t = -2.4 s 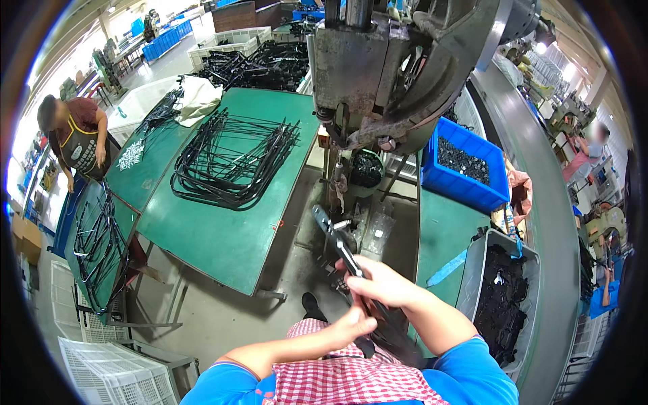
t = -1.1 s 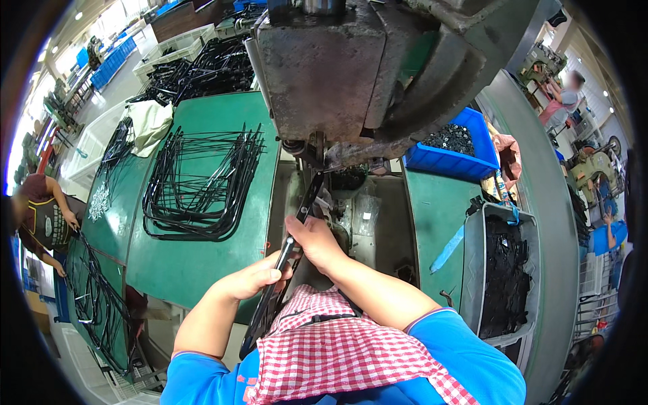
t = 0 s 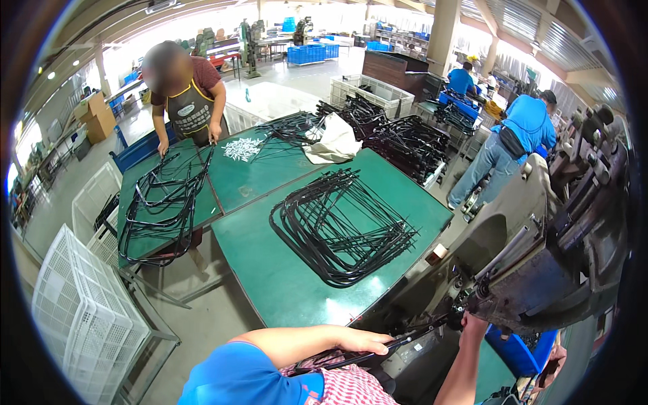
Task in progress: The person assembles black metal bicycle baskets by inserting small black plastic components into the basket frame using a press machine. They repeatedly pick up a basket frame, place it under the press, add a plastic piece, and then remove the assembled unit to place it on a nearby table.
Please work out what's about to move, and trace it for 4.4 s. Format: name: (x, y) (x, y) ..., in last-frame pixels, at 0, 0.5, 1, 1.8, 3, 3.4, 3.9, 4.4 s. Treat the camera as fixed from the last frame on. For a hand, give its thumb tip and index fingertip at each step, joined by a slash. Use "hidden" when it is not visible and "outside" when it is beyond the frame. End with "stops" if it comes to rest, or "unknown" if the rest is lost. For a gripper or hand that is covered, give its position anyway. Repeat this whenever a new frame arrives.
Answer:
black U-shaped metal basket frame: (385, 345) (382, 350) (375, 359) (376, 364) (376, 363) (361, 365) (386, 340) (389, 338)
flat black plastic plate: hidden hidden hidden hidden outside (480, 367) (451, 340) (464, 325)
left hand: (387, 353)/(397, 343) (383, 363)/(401, 343) (386, 365)/(399, 348) (391, 361)/(400, 345) (387, 366)/(399, 349) (384, 365)/(399, 351) (372, 358)/(387, 344) (369, 357)/(389, 343)
right hand: (469, 305)/(473, 299) (457, 317)/(467, 305) outside outside outside (477, 371)/(474, 367) (469, 341)/(468, 334) (471, 334)/(473, 332)

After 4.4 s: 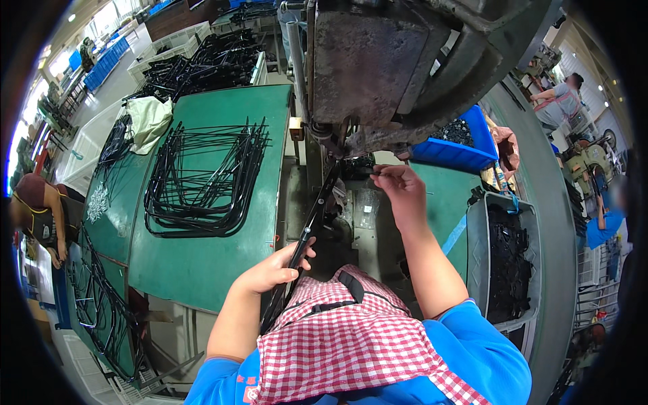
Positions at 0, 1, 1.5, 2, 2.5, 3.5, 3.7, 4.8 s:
black U-shaped metal basket frame: (304, 241) (305, 238) (305, 241) (306, 236) (306, 238) (295, 239) (330, 268) (457, 127)
flat black plastic plate: (364, 172) (370, 187) (353, 169) (334, 169) (332, 169) (328, 165) (379, 201) (513, 147)
left hand: (299, 275)/(313, 243) (303, 271)/(314, 243) (303, 273)/(315, 243) (304, 274)/(315, 242) (303, 273)/(316, 243) (305, 286)/(322, 260) (318, 315)/(341, 285) (414, 134)/(412, 127)
right hand: (381, 176)/(381, 173) (376, 187)/(370, 170) (362, 170)/(362, 162) (356, 167)/(354, 161) (354, 166)/(347, 162) (390, 193)/(390, 183) (401, 261)/(396, 256) (511, 160)/(509, 159)

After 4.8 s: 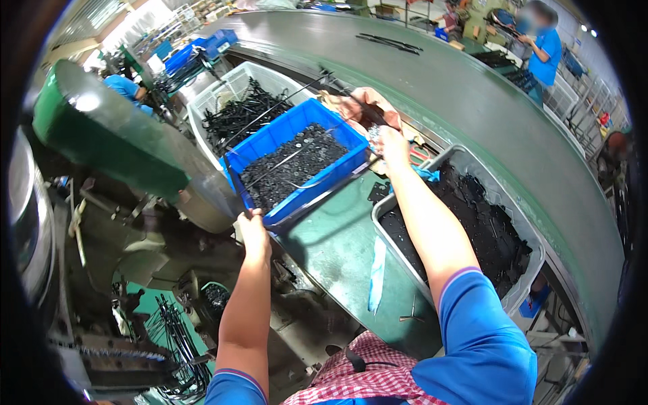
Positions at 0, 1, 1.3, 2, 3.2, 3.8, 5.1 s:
gray bin of black plates: (464, 231) (461, 243) (462, 247) (456, 244) (461, 250) (469, 247) (465, 245)
left hand: (256, 215)/(250, 209) (402, 244)/(374, 224) (397, 259)/(378, 235) (405, 282)/(394, 268) (411, 283)/(397, 265) (407, 278)/(388, 264) (464, 324)/(471, 291)
right hand: (381, 131)/(378, 130) (528, 311)/(531, 302) (539, 283)/(539, 278) (505, 212)/(507, 213) (507, 224)/(511, 225) (506, 213)/(506, 194) (517, 269)/(510, 258)

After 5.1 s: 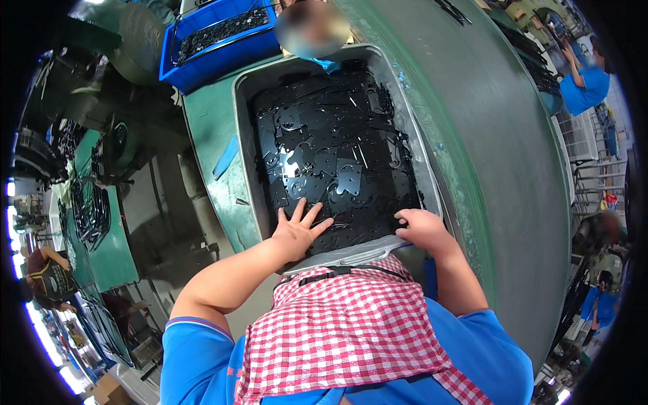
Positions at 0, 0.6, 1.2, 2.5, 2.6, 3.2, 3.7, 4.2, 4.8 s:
gray bin of black plates: (334, 157) (322, 141) stops
black U-shaped metal basket frame: hidden hidden hidden (98, 205) (98, 203) (82, 186) (79, 244) (104, 259) (107, 254)
left hand: (305, 251)/(329, 219) (293, 181)/(292, 149) (224, 253)/(202, 225) (97, 231)/(95, 246) (99, 230)/(95, 242) (55, 265)/(52, 255) (58, 301)/(53, 257) (92, 293)/(103, 255) (104, 274)/(114, 246)
right hand: (400, 232)/(400, 215) (357, 163)/(357, 138) (241, 210)/(235, 192) (112, 206)/(113, 181) (113, 206)/(113, 180) (112, 197)/(107, 180) (137, 218)/(124, 202) (94, 209)/(100, 200) (96, 216)/(100, 214)

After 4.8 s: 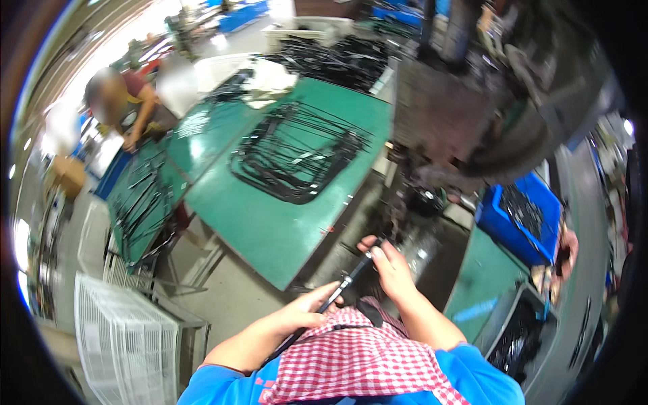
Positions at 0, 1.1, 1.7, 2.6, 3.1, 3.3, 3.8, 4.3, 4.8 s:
black U-shaped metal basket frame: (336, 291) (352, 246) (353, 241) (354, 251) (359, 251) (358, 253) (353, 255) (349, 249) (346, 245)
flat black plastic plate: hidden hidden hidden hidden hidden hidden hidden (520, 278) (399, 195)
left hand: (328, 320)/(341, 284) (336, 267)/(354, 257) (334, 260)/(351, 256) (329, 257)/(350, 238) (342, 258)/(349, 238) (345, 259)/(349, 237) (351, 260)/(357, 240) (342, 258)/(356, 242) (344, 254)/(354, 251)
right hand: (374, 249)/(366, 242) (421, 205)/(427, 201) (437, 196)/(442, 189) (486, 266)/(497, 259) (495, 334)/(506, 325) (499, 332)/(510, 320) (493, 336)/(505, 324) (525, 280)/(526, 274) (419, 186)/(415, 190)

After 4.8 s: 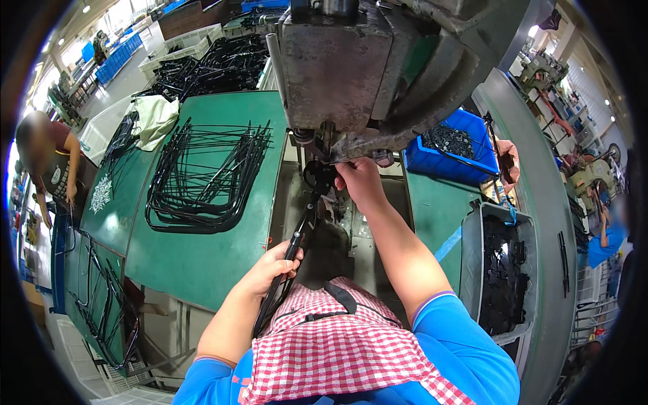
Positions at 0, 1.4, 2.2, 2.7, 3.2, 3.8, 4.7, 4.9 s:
black U-shaped metal basket frame: (292, 251) (287, 288) (380, 303) (325, 291) (286, 287) (287, 247) stops
flat black plastic plate: (320, 177) (333, 210) hidden hidden hidden hidden hidden hidden
left hand: (294, 262)/(301, 253) (278, 313)/(300, 287) (318, 297)/(297, 275) (335, 318)/(322, 268) (282, 311)/(291, 269) (266, 295)/(290, 260) stops
right hand: (336, 160)/(334, 166) (370, 201)/(361, 205) (458, 333)/(424, 311) (336, 248)/(319, 252) (306, 229)/(294, 239) (298, 220)/(290, 232) (348, 173)/(352, 165) (346, 162)/(352, 149)

